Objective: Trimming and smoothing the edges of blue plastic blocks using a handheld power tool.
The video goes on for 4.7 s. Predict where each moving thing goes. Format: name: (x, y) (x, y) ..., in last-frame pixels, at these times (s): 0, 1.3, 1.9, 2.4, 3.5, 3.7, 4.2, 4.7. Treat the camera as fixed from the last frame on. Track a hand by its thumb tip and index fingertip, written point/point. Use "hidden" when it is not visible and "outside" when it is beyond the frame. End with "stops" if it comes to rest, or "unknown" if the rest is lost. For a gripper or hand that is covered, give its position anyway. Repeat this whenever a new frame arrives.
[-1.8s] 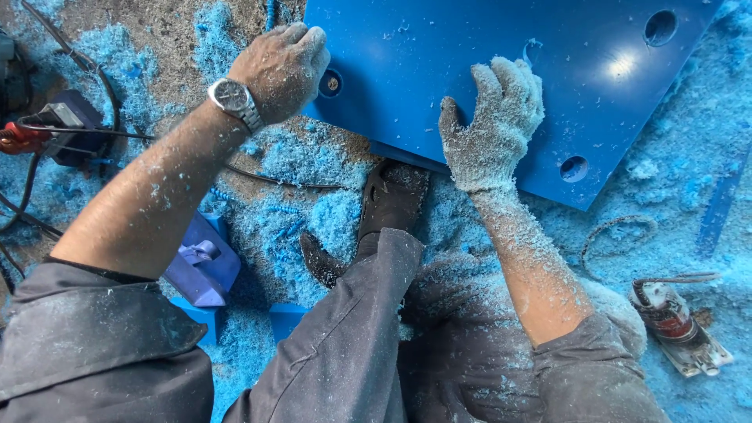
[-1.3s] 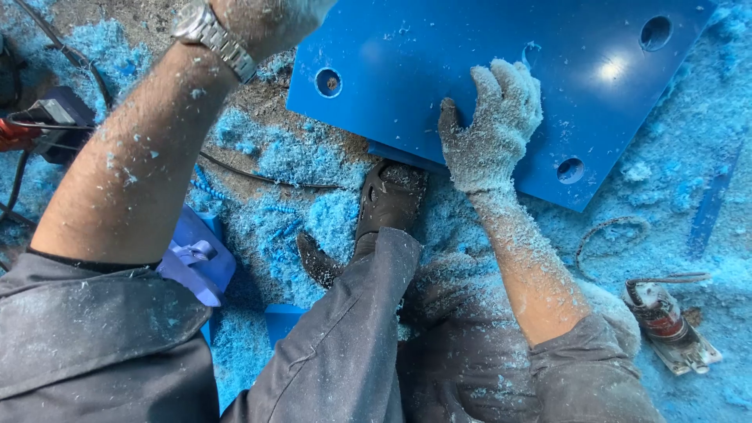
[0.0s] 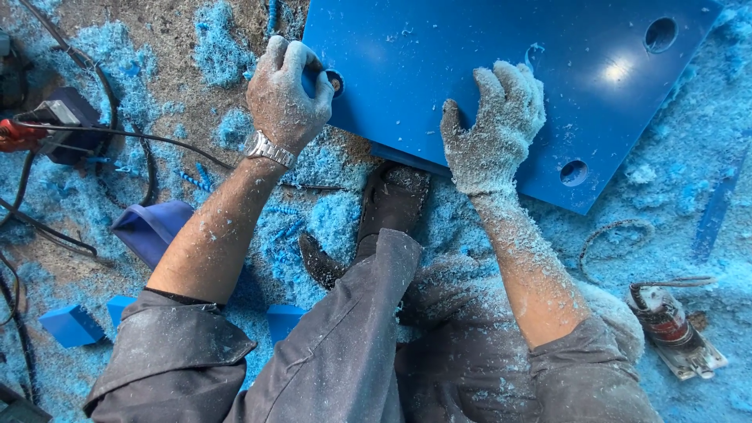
large blue plastic plate with four holes: (512, 63) (512, 63) (512, 63) (496, 85) (436, 82) (434, 81) (445, 63) (457, 54)
red and silver corded trim router: (671, 329) (671, 329) (671, 329) (690, 336) (730, 385) outside outside (661, 256)
left hand: (324, 77)/(309, 63) (295, 69)/(288, 69) (359, 94)/(348, 78) (523, 216)/(562, 191) (519, 222)/(531, 186) (522, 220)/(535, 182) (517, 220)/(529, 187) (613, 231)/(636, 180)
right hand: (450, 101)/(481, 71) (450, 103)/(482, 75) (462, 120)/(490, 82) (673, 328)/(711, 329) (695, 359)/(712, 356) outside outside (675, 276)/(698, 238)

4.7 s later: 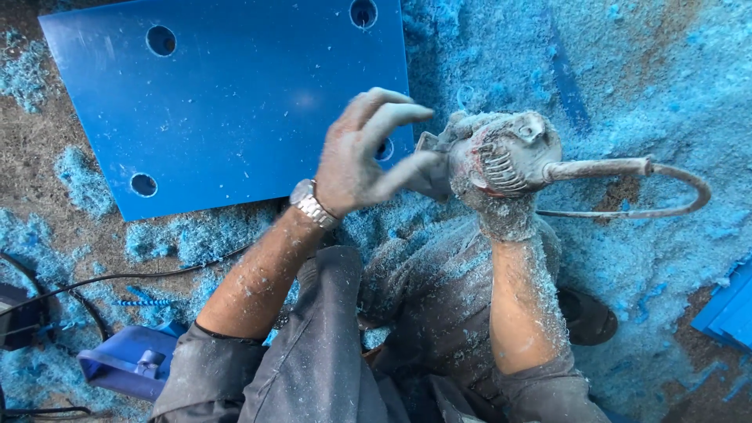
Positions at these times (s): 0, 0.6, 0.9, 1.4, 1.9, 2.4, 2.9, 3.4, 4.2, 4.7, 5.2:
red and silver corded trim router: (493, 156) (516, 149) (523, 148) (525, 147) (492, 160) (492, 151) (486, 154) (474, 160) stops
left hand: (436, 162)/(421, 113) (508, 200)/(518, 113) (511, 198)/(528, 113) (518, 197)/(536, 114) (497, 211)/(510, 129) (379, 181)/(373, 150) (394, 160)/(387, 130) (405, 192)/(390, 129) (414, 187)/(404, 125) stops
right hand: (511, 166)/(516, 124) (487, 169)/(507, 138) (490, 148)/(517, 117) (485, 149)/(512, 124) (467, 147)/(488, 133) (461, 170)/(500, 131) (451, 176)/(479, 140) (440, 184)/(455, 153) (428, 174)/(446, 140) (427, 174)/(444, 139) (430, 179)/(452, 141)

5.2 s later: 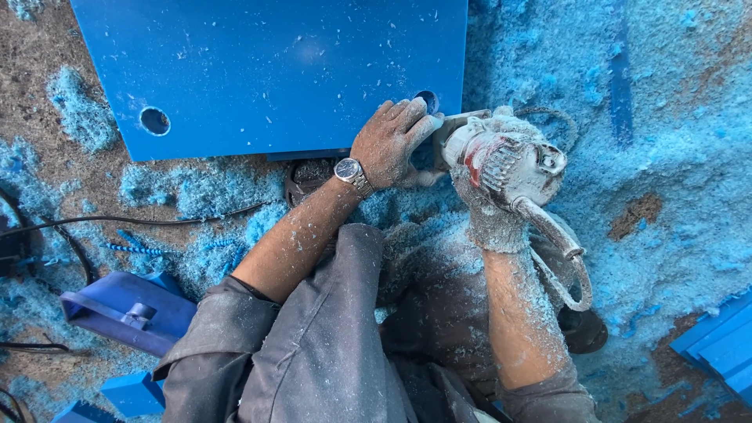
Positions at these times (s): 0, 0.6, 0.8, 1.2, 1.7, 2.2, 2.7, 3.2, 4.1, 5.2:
red and silver corded trim router: (503, 159) (504, 156) (504, 156) (503, 152) (507, 150) (509, 149) (511, 143) (513, 137) (518, 121) (527, 97)
left hand: (434, 184)/(438, 117) (441, 177)/(440, 112) (442, 177)/(440, 110) (440, 175)/(421, 112) (443, 174)/(424, 114) (444, 172)/(424, 116) (442, 165)/(427, 117) (444, 161)/(428, 121) (443, 158)/(429, 120) (444, 153)/(430, 116)
right hand: (454, 173)/(484, 137) (454, 170)/(478, 138) (451, 164)/(481, 131) (450, 162)/(479, 127) (451, 166)/(480, 133) (450, 162)/(484, 126) (453, 161)/(491, 125) (458, 155)/(487, 128) (458, 140)/(486, 112) (466, 116)/(508, 85)

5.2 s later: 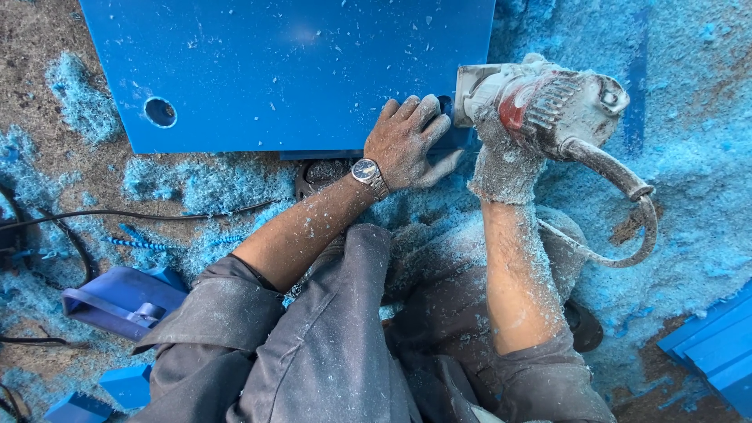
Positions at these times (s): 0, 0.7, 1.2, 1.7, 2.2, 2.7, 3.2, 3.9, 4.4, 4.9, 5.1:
red and silver corded trim router: (541, 106) (549, 84) (540, 120) (539, 121) (553, 81) (555, 73) (560, 63) (564, 41) (567, 29) (569, 18) (572, 14)
left hand: (457, 158)/(443, 120) (456, 158)/(443, 118) (447, 157)/(439, 117) (440, 160)/(438, 115) (456, 155)/(443, 113) stops
right hand: (479, 121)/(522, 93) (485, 96)/(525, 71) (483, 114)/(526, 88) (474, 130)/(512, 102) (490, 97)/(527, 73) (488, 88)/(531, 64) (491, 78)/(539, 53) (495, 63)/(545, 38) (498, 53)/(544, 29) (502, 38)/(552, 12) (504, 35)/(560, 9)

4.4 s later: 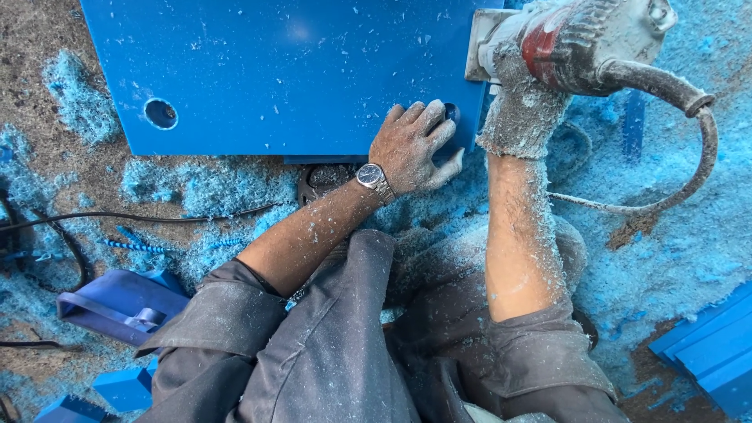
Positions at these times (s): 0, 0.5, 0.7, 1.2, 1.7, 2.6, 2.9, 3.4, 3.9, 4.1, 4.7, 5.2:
large blue plastic plate with four holes: (298, 52) (299, 52) (300, 51) (299, 51) (298, 49) (294, 46) (296, 46) (302, 58) (294, 69) stops
red and silver corded trim router: (566, 43) (569, 33) (571, 30) (572, 22) (577, 12) (553, 98) (569, 39) (565, 90) (558, 100) (554, 99) (563, 93) (568, 84)
left hand: (459, 159)/(447, 125) (460, 157)/(447, 125) (460, 158)/(446, 130) (460, 159)/(447, 129) (458, 160)/(448, 131) (454, 168)/(446, 125) (454, 163)/(447, 127) (435, 205)/(433, 180) (465, 28)/outside (466, 24)/outside (469, 22)/outside (467, 21)/outside
right hand: (499, 65)/(544, 42) (504, 50)/(552, 27) (506, 48)/(559, 25) (508, 37)/(562, 17) (514, 23)/(552, 4) (488, 114)/(544, 76) (501, 60)/(552, 30) (503, 101)/(555, 71) (493, 110)/(544, 83) (495, 108)/(547, 82) (496, 101)/(550, 78) (501, 95)/(554, 70)

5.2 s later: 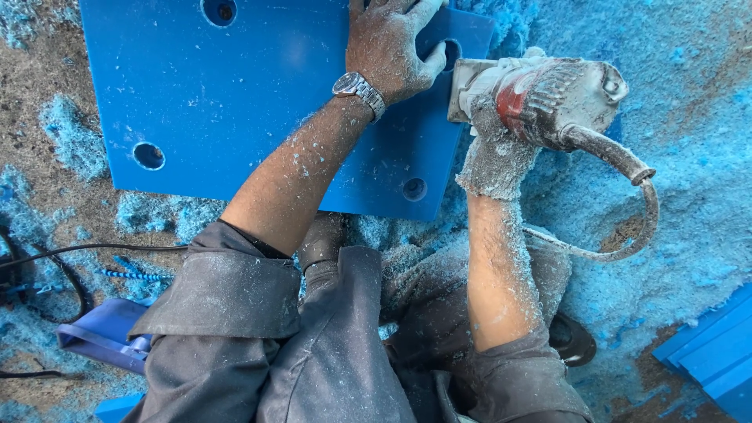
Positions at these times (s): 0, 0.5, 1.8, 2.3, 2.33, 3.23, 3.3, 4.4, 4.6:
red and silver corded trim router: (537, 99) (544, 88) (556, 55) (563, 39) (564, 39) (574, 23) (574, 22) (582, 9) (581, 13)
right hand: (476, 112)/(524, 86) (482, 102)/(531, 75) (494, 70)/(542, 51) (499, 70)/(546, 52) (499, 71)/(547, 53) (494, 139)/(533, 125) (495, 140)/(534, 126) (517, 24)/(562, 4) (519, 27)/(562, 6)

